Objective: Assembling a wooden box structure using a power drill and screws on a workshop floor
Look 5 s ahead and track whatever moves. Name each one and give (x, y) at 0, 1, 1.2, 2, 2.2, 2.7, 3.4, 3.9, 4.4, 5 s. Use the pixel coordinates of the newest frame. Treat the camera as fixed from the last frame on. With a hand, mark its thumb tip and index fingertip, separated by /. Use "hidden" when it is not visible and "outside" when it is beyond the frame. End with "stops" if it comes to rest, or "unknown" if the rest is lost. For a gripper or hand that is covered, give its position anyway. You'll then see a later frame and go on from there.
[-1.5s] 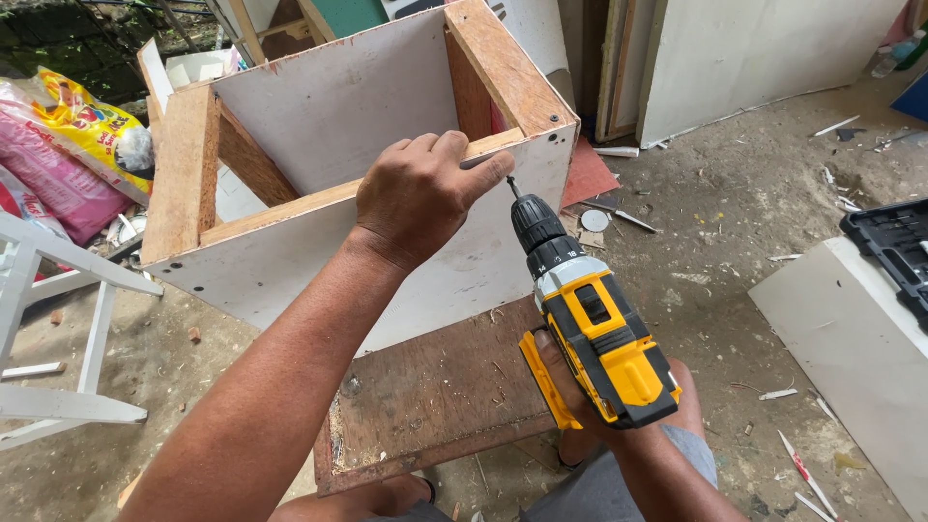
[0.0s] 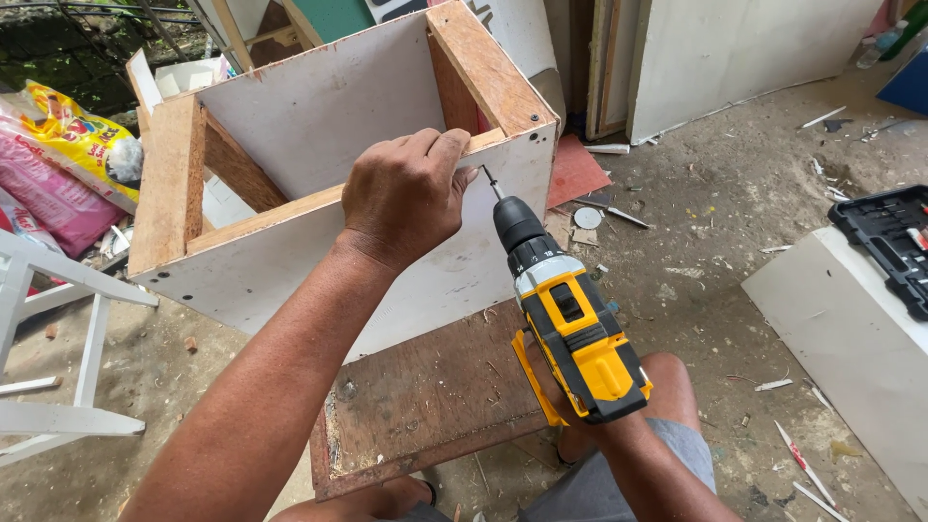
yellow and black cordless drill: (567, 315) (597, 311) (599, 310) (593, 312) (592, 311) (583, 314) (576, 312) stops
left hand: (468, 167)/(462, 143) (465, 174)/(460, 157) (467, 173)/(458, 158) (468, 174)/(459, 159) (467, 174)/(459, 159) (469, 172)/(459, 156) (465, 173)/(455, 161) (464, 176)/(456, 162) (472, 171)/(464, 146) (471, 172)/(464, 148)
right hand: (535, 333)/(545, 328) (544, 329)/(534, 336) (542, 329)/(544, 330) (535, 335)/(539, 316) (537, 339)/(540, 319) (535, 338)/(542, 323) (528, 337)/(535, 320) (526, 336)/(539, 325) (521, 330)/(542, 323) (520, 322)/(540, 305)

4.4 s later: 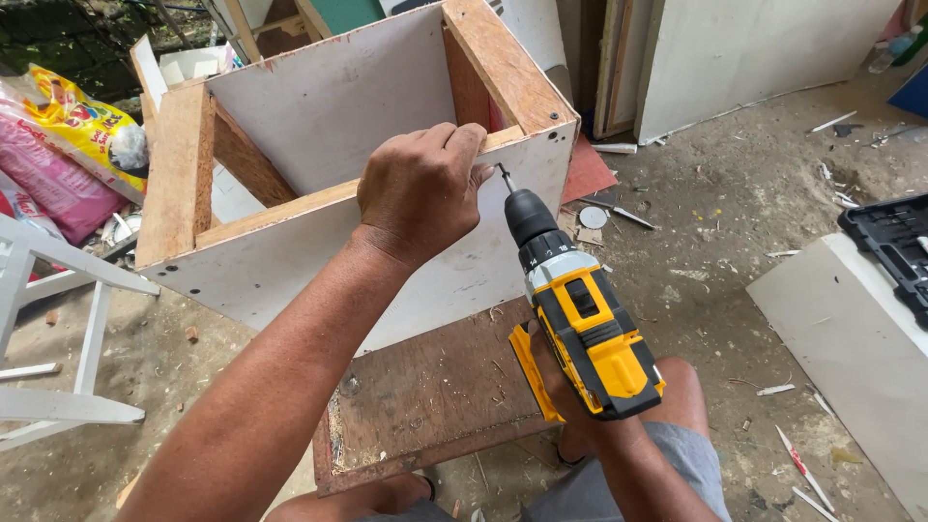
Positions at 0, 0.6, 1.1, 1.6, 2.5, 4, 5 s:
yellow and black cordless drill: (581, 313) (581, 308) (581, 302) (581, 298) (565, 309) (548, 376) (549, 377)
left hand: (485, 165)/(478, 139) (484, 166)/(477, 141) (486, 166)/(479, 140) (486, 166)/(479, 139) (484, 166)/(475, 146) (489, 168)/(480, 146) (343, 248)/(283, 253)
right hand: (529, 328)/(551, 322) (530, 320)/(550, 304) (533, 315)/(544, 296) (530, 321)/(544, 303) (553, 320)/(568, 296) (574, 383)/(536, 352) (569, 386)/(538, 350)

